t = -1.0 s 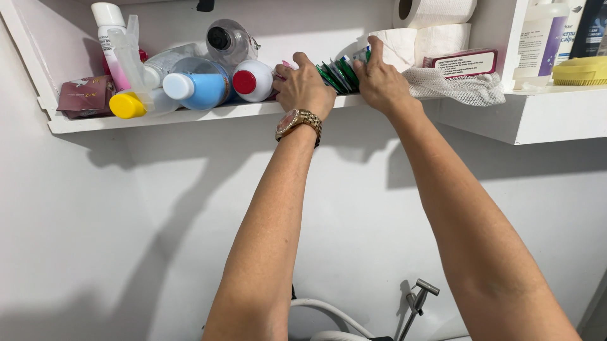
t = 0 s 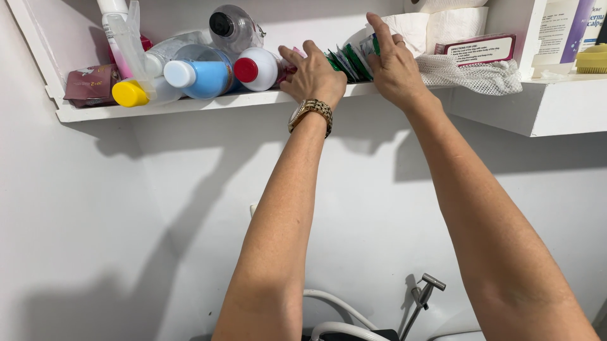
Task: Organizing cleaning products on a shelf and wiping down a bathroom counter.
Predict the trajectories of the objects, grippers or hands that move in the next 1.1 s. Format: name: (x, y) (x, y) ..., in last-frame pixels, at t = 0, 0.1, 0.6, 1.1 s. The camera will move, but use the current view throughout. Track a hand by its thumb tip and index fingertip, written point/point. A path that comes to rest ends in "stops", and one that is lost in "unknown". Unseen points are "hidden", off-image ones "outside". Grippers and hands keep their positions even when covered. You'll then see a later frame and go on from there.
left hand: (333, 83)/(307, 44) (332, 83)/(306, 43) (324, 73)/(280, 35) (329, 76)/(316, 33)
right hand: (372, 55)/(372, 11) (372, 56)/(366, 13) (361, 63)/(370, 22) (367, 56)/(377, 13)

